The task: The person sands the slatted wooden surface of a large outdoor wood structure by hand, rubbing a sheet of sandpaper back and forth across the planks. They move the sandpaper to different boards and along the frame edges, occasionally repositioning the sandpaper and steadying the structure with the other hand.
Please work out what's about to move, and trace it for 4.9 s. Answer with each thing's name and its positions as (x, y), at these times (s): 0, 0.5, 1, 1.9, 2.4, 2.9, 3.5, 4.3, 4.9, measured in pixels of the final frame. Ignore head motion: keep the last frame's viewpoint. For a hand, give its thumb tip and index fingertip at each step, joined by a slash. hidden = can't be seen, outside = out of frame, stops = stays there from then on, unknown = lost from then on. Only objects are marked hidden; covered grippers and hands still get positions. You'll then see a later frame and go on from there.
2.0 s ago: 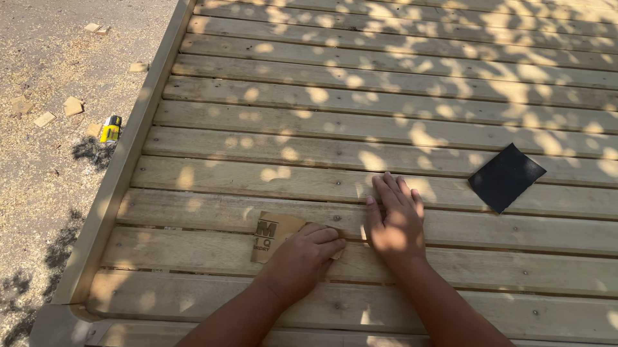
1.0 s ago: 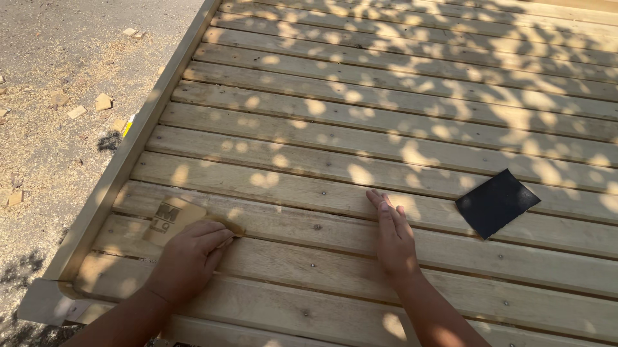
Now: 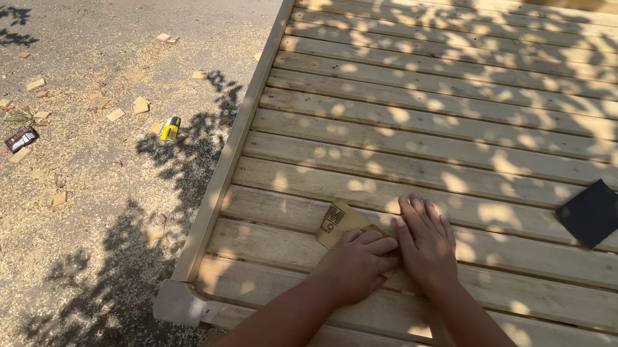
brown sandpaper sheet with printed back: (350, 229) (308, 234) (256, 231) (394, 248) (312, 237) (270, 230) (268, 227) (303, 219) (340, 231)
left hand: (383, 276)/(398, 258) (338, 284)/(356, 264) (266, 288)/(293, 275) (402, 314)/(424, 308) (330, 297)/(353, 287) (281, 288)/(308, 277) (285, 288)/(312, 276) (317, 272)/(340, 261) (354, 287)/(378, 275)
right hand: (399, 224)/(404, 200) (434, 228)/(458, 204) (433, 229)/(457, 204) stops

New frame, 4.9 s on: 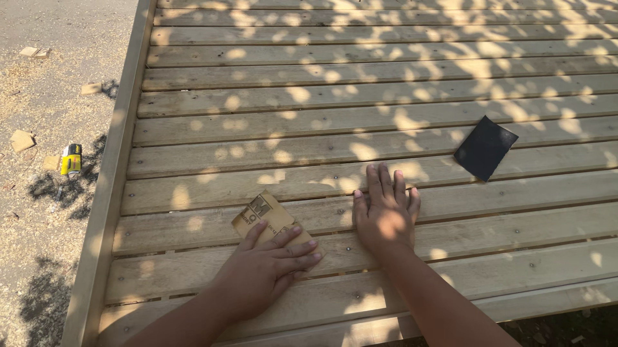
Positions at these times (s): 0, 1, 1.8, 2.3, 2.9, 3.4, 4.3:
brown sandpaper sheet with printed back: (270, 226) (232, 247) (313, 219) (186, 246) (306, 198) (174, 251) (173, 237)
left hand: (296, 276)/(318, 256) (258, 302)/(284, 281) (331, 274)/(350, 262) (218, 270)/(227, 261) (88, 218)/(66, 212) (103, 247)/(129, 260) (95, 247)/(123, 264)
right hand: (359, 194)/(372, 166) (357, 194)/(368, 168) (359, 191)/(367, 173) (344, 178)/(349, 161) (310, 235)/(290, 205) (179, 300)/(148, 278) (182, 282)/(159, 273)

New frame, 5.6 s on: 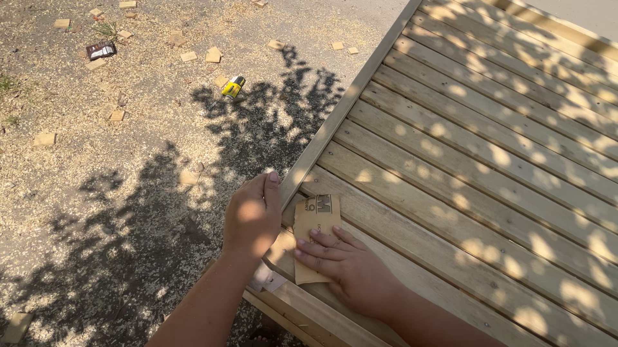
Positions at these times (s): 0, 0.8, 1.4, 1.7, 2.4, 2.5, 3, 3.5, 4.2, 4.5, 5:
brown sandpaper sheet with printed back: (317, 234) (324, 190) (287, 233) (290, 230) (309, 247) (298, 223) (337, 183) (332, 176) (337, 210) (337, 179) (340, 185)
left hand: (273, 172)/(277, 187) (269, 172)/(273, 188) (267, 171)/(270, 189) (262, 171)/(268, 183) (265, 173)/(269, 194) (264, 172)/(270, 191) (280, 182)/(281, 195) (288, 171)/(285, 189) (297, 166)/(295, 184) stops
right hand: (321, 276)/(296, 249) (317, 229)/(297, 208) (294, 277)/(270, 261) (293, 278)/(268, 263) (308, 287)/(286, 270) (299, 264)/(277, 249) (321, 211)/(310, 184) (318, 204)/(307, 176) (323, 239)/(314, 207) (319, 207)/(315, 177) (322, 214)/(317, 184)

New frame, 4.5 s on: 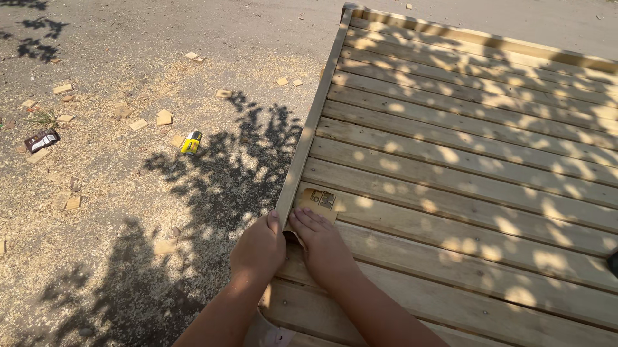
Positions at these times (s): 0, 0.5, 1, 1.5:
brown sandpaper sheet with printed back: (313, 212) (317, 217) (319, 222) (341, 218)
right hand: (303, 243)/(291, 216) (307, 249)/(295, 222) (310, 255)/(298, 225) (327, 244)/(319, 222)

